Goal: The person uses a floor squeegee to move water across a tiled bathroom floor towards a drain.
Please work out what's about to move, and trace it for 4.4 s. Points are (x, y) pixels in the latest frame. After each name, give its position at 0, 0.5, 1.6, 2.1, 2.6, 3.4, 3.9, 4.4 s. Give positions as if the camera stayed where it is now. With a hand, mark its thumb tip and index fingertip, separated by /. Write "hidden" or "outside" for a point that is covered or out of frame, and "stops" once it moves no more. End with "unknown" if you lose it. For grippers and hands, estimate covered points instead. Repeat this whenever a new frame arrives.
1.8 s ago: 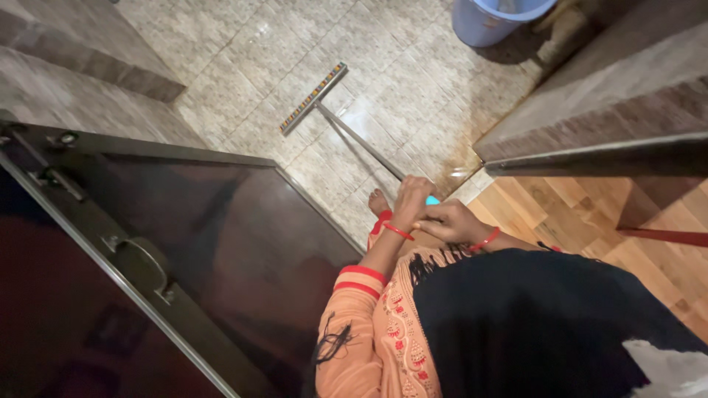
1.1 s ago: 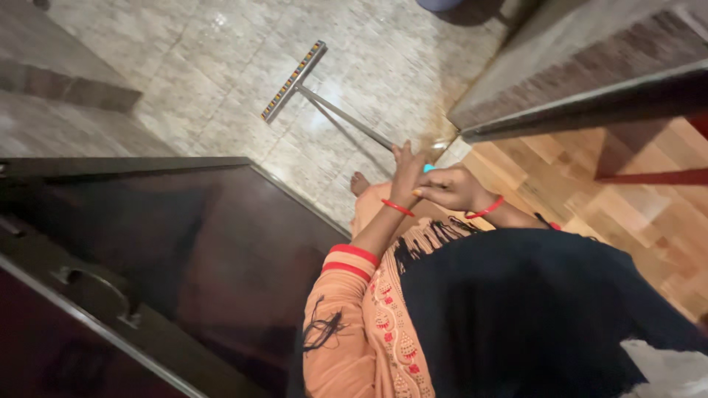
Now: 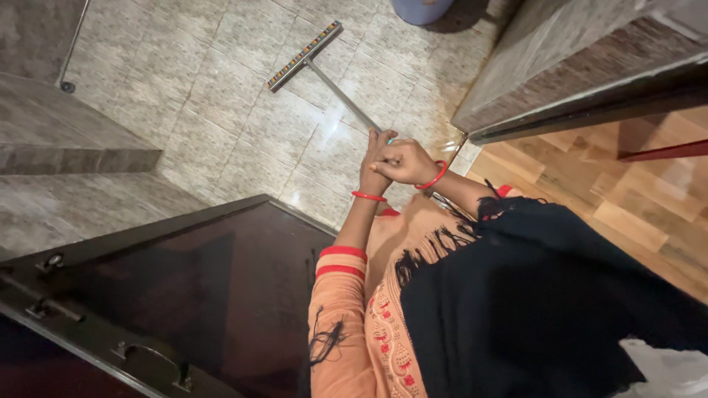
long-handled floor squeegee: (330, 85) (397, 164) (343, 75) (407, 213) (390, 217) (405, 261) (452, 310) (400, 256)
left hand: (398, 155)/(397, 139) (488, 228)/(481, 209) (400, 166)/(395, 162) (500, 265)/(488, 257) (485, 281)/(477, 276) (504, 299)/(497, 292) (565, 349)/(559, 343) (485, 294)/(480, 291)
right hand: (374, 168)/(382, 163) (472, 250)/(476, 246) (381, 195)/(389, 192) (495, 310)/(509, 300) (487, 329)/(504, 321) (503, 347)/(510, 337) outside (496, 355)/(498, 351)

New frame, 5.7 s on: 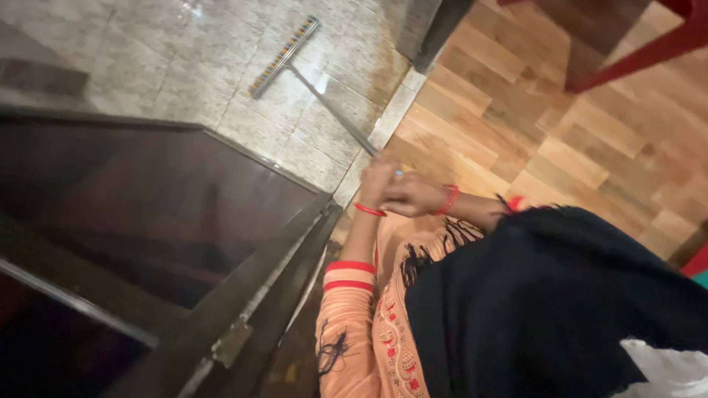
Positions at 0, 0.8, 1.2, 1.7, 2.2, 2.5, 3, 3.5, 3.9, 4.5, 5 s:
long-handled floor squeegee: (316, 95) (383, 120) (352, 84) (326, 85) (378, 153) (376, 155) (361, 143) (392, 179) (428, 193) (368, 139) (397, 154)
left hand: (401, 176)/(395, 171) (483, 212)/(473, 204) (443, 199)/(437, 184) (396, 171)/(395, 170) (500, 202)/(491, 199) (505, 208)/(490, 202) (451, 191)/(446, 187) (517, 215)/(507, 210) (559, 232)/(552, 221) (483, 181)/(471, 178) (517, 197)/(517, 188)
right hand: (386, 210)/(386, 205) (470, 248)/(466, 242) (429, 227)/(423, 222) (385, 210)/(382, 206) (500, 240)/(494, 237) (504, 250)/(499, 246) (455, 235)/(455, 230) (521, 255)/(520, 250) (592, 279)/(591, 274) (478, 215)/(496, 205) (518, 233)/(531, 227)

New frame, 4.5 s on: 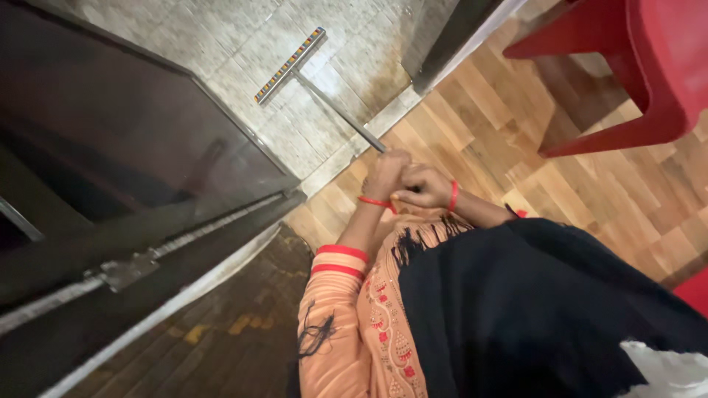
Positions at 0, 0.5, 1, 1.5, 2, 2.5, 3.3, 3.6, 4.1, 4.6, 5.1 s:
long-handled floor squeegee: (321, 96) (340, 114) (372, 126) (332, 102) (319, 133) (317, 133) (275, 36) (300, 72) (314, 81) (267, 6) (303, 54)
left hand: (414, 174)/(405, 169) (435, 191)/(437, 183) (461, 221)/(456, 219) (438, 174)/(424, 156) (411, 203)/(406, 192) (396, 211)/(394, 207) (355, 111)/(355, 111) (392, 161)/(383, 154) (408, 174)/(407, 171) (347, 114)/(346, 113) (397, 150)/(395, 143)
right hand: (395, 194)/(414, 190) (423, 217)/(436, 216) (447, 248)/(451, 250) (405, 182)/(407, 176) (397, 246)/(409, 247) (385, 253)/(394, 250) (337, 137)/(357, 136) (368, 176)/(392, 174) (395, 198)/(408, 200) (328, 137)/(331, 134) (376, 169)/(390, 169)

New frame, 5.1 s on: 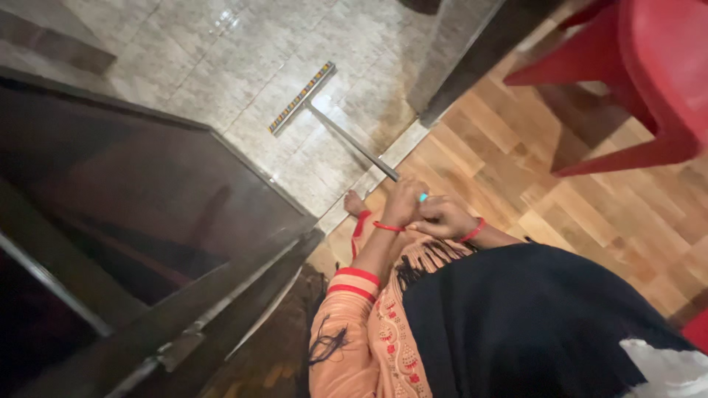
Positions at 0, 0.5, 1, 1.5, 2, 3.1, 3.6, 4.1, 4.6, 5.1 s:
long-handled floor squeegee: (333, 127) (361, 124) (314, 72) (360, 111) (379, 113) (337, 165) (317, 147) (290, 106) (348, 170) (333, 143)
left hand: (428, 201)/(426, 195) (453, 223)/(450, 211) (390, 153)/(388, 149) (453, 205)/(454, 194) (474, 207)/(472, 202) (423, 243)/(423, 216) (391, 237)/(387, 227) (366, 195)/(362, 181) (419, 247)/(419, 236) (410, 229)/(411, 219)
right hand: (415, 227)/(428, 224) (445, 237)/(459, 236) (371, 174)/(386, 173) (436, 219)/(443, 218) (459, 232)/(473, 233) (421, 271)/(414, 258) (384, 259)/(386, 252) (366, 211)/(360, 197) (425, 263)/(427, 257) (419, 238)/(416, 232)

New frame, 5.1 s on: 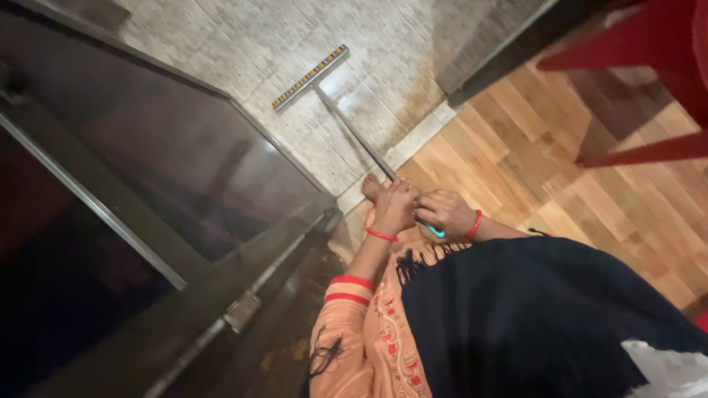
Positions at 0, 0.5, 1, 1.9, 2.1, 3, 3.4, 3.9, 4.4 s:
long-handled floor squeegee: (340, 116) (316, 89) (323, 99) (293, 95) (286, 90) (330, 114) (356, 126) (307, 58) (366, 129)
left hand: (414, 212)/(415, 201) (393, 184)/(387, 169) (461, 286)/(450, 271) (298, 291)/(301, 279) (316, 199)/(304, 180) (399, 160)/(392, 146) (425, 191)/(419, 175) (376, 132)/(374, 128) (445, 183)/(438, 182)
right hand: (423, 222)/(420, 216) (395, 196)/(392, 186) (398, 140)/(394, 131) (371, 125)/(365, 115) (363, 134)/(356, 124) (404, 195)/(397, 185) (420, 226)/(426, 218) (369, 163)/(373, 156) (446, 235)/(453, 225)

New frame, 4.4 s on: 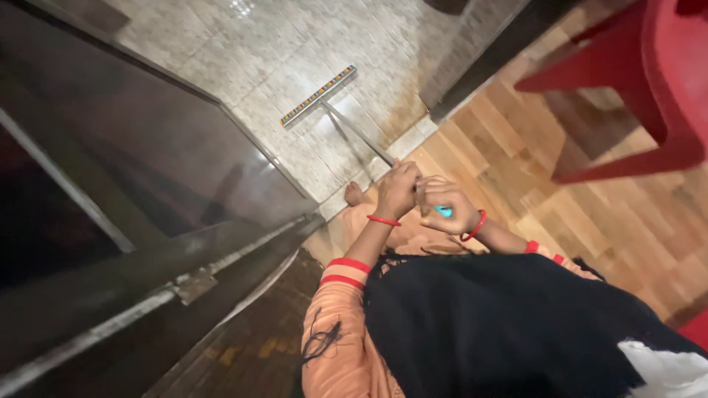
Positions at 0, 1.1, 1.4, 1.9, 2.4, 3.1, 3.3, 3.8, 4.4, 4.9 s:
long-handled floor squeegee: (346, 124) (340, 79) (347, 118) (334, 124) (317, 89) (338, 43) (339, 68) (322, 144) (307, 102) (332, 88)
left hand: (423, 181)/(417, 179) (387, 156)/(386, 134) (390, 185)/(378, 164) (359, 199)/(339, 181) (336, 180)/(321, 159) (363, 130)/(364, 131) (361, 156)/(361, 155) (360, 233)/(361, 236) (352, 178)/(361, 179) (354, 174)/(357, 176)
right hand: (421, 222)/(428, 213) (371, 167)/(389, 172) (400, 204)/(384, 172) (342, 197)/(333, 167) (324, 162)/(321, 155) (362, 129)/(345, 112) (361, 151)/(346, 138) (359, 222)/(346, 213) (351, 177)/(345, 169) (348, 163)/(346, 159)

